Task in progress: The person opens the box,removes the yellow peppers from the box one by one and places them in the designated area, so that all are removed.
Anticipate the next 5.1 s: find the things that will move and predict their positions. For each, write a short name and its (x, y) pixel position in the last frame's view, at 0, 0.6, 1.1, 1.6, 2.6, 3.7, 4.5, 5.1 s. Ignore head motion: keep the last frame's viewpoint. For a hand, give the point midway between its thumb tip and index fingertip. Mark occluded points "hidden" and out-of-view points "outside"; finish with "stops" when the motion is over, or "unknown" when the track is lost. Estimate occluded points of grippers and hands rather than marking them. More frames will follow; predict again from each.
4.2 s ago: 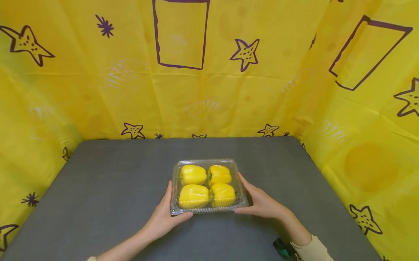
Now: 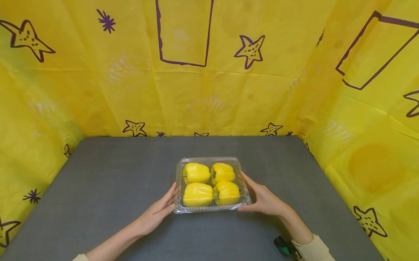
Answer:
right hand: (238, 191) (238, 190) (239, 173) (242, 164) (239, 148) (235, 151) (235, 156) (240, 156)

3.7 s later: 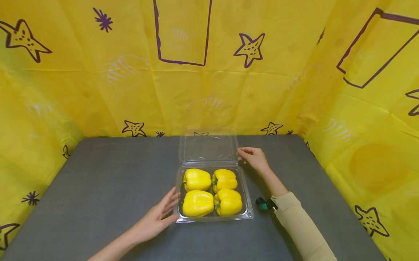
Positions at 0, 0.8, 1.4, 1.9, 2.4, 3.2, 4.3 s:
right hand: (236, 151) (235, 155) (240, 156) (237, 169) (229, 196) (226, 203) (225, 203)

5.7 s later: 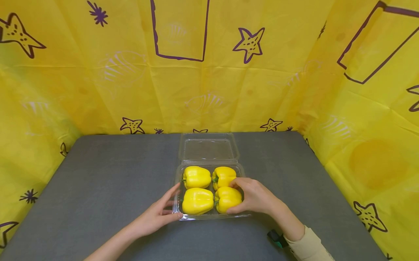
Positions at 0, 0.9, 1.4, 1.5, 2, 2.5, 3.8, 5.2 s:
yellow bell pepper: (228, 199) (229, 199) (229, 195) (230, 193) (239, 178) (252, 167) (256, 163) (251, 165)
right hand: (226, 202) (227, 200) (229, 196) (231, 194) (240, 180) (255, 168) (258, 162) (255, 165)

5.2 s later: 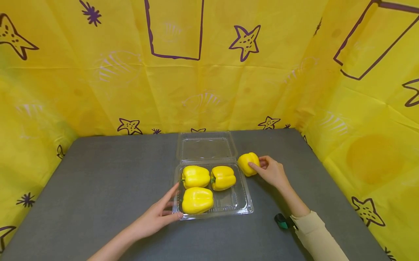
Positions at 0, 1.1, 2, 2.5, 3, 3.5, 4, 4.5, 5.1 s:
right hand: (253, 163) (255, 155) (232, 170) (222, 179) (221, 180) (220, 179) (219, 181) (219, 182) (220, 178)

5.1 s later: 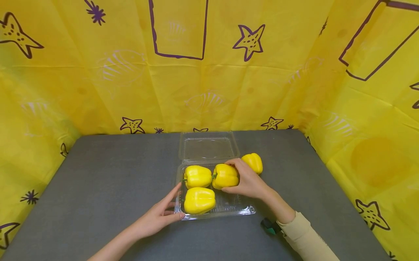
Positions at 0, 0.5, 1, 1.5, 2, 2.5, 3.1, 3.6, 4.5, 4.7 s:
yellow bell pepper: (226, 176) (229, 173) (236, 168) (243, 166) (255, 162) (268, 157) (275, 157) (274, 158) stops
right hand: (222, 179) (226, 174) (233, 169) (241, 167) (254, 161) (268, 156) (276, 156) (276, 155) (272, 157) (272, 157)

